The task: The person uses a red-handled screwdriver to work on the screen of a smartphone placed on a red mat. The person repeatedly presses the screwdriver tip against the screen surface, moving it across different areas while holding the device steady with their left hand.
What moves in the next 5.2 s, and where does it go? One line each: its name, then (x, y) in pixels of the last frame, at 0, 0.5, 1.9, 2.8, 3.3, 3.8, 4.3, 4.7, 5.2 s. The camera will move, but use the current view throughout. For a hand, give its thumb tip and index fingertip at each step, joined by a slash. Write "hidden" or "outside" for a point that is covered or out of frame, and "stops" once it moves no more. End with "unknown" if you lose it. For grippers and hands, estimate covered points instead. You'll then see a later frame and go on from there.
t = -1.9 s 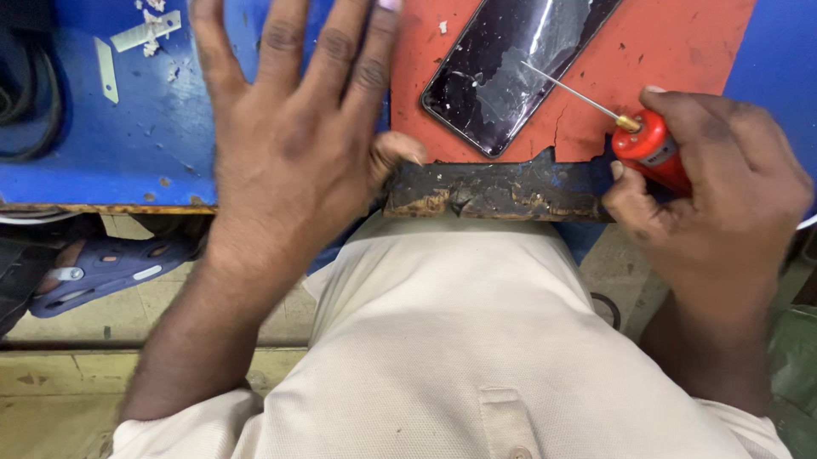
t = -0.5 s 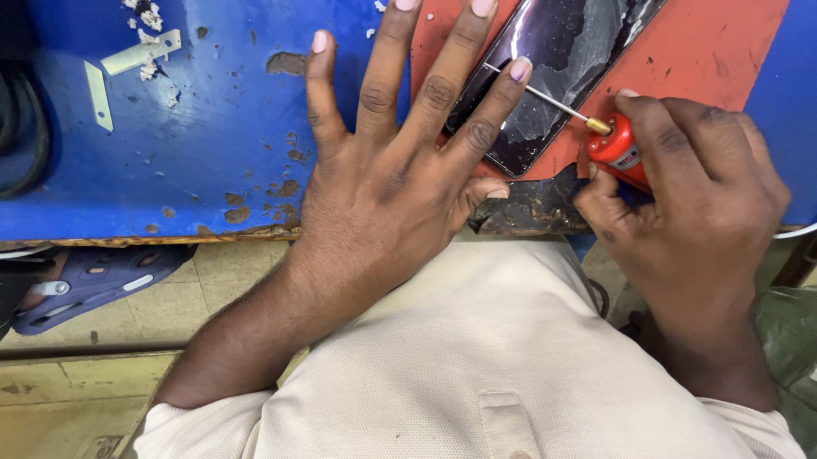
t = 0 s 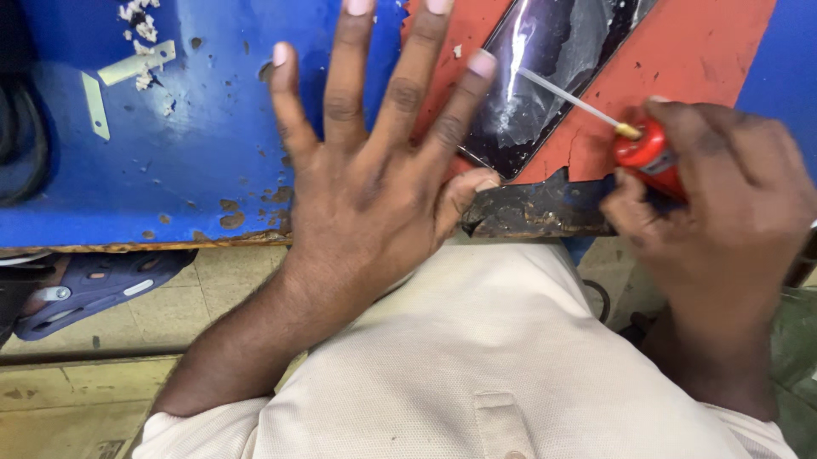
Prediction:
red rotary screwdriver tool: (648, 153) (675, 147) (694, 161) (736, 144) (720, 138) (712, 142) (654, 147) (642, 147) (640, 149)
black smartphone: (551, 61) (551, 61) (455, 75) (483, 90) (472, 83) (494, 89) (509, 79) (508, 70) (509, 69)
left hand: (500, 175)/(471, 62) (470, 153)/(404, 39) (466, 123)/outside (484, 172)/(452, 33) (476, 148)/(509, 4) (438, 206)/(368, 82) (436, 174)/(405, 66) (486, 154)/(539, 85) (498, 156)/(550, 100)
right hand: (633, 183)/(665, 127) (669, 194)/(695, 130) (677, 198)/(714, 139) (708, 183)/(754, 130) (698, 173)/(743, 111) (684, 177)/(733, 117) (642, 179)/(670, 126) (642, 176)/(656, 115) (633, 164)/(658, 115)

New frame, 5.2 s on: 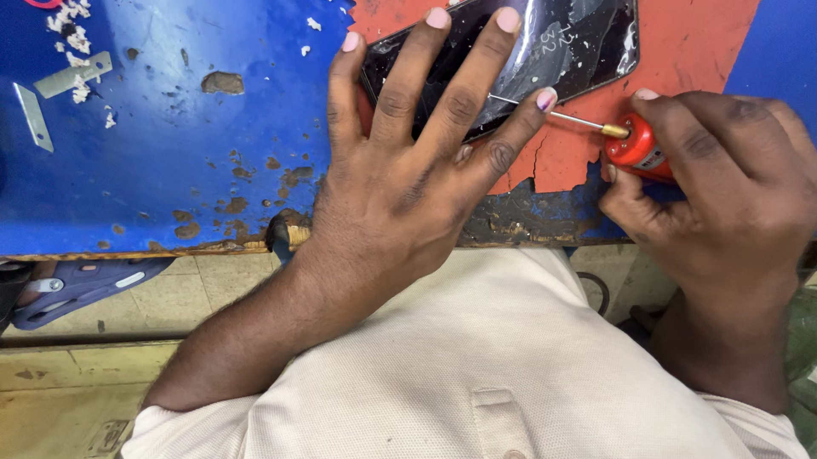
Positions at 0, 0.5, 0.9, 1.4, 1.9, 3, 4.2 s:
left hand: (490, 153)/(544, 96) (489, 154)/(542, 93) (496, 160)/(540, 108) (500, 163)/(533, 120) (504, 164)/(528, 122) (473, 138)/(546, 86) (497, 158)/(531, 118)
right hand: (629, 161)/(656, 112) (637, 162)/(657, 114) (630, 162)/(653, 111) (628, 163)/(648, 115) (620, 167)/(646, 115) (617, 175)/(652, 114) (620, 174)/(645, 118)

